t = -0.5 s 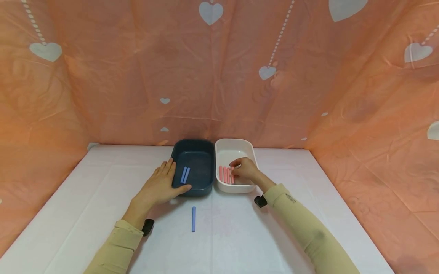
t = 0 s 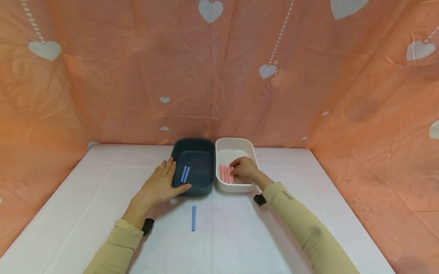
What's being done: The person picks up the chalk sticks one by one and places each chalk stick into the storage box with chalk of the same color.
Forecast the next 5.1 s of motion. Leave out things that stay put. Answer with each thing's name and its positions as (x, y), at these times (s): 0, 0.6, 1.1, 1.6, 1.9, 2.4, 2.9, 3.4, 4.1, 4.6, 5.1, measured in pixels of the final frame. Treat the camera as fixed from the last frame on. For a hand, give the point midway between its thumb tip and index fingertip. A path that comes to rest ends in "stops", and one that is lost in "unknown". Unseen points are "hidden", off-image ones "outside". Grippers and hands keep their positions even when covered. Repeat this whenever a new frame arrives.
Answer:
right hand: (228, 171) (228, 169) (226, 165) (218, 164) (212, 171) (198, 191) (190, 206) (187, 215) stops

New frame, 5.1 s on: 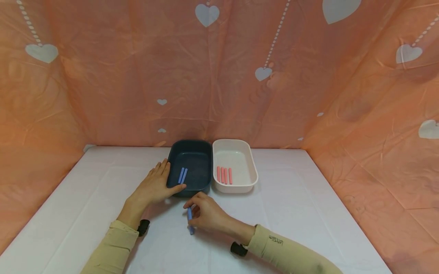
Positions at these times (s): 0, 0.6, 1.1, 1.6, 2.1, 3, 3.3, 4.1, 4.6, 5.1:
blue chalk stick: (190, 220) (190, 220) (193, 209) (196, 193) (197, 176) (188, 173) (187, 174) (186, 176) stops
right hand: (184, 217) (185, 214) (188, 201) (192, 185) (194, 168) (183, 166) (182, 167) stops

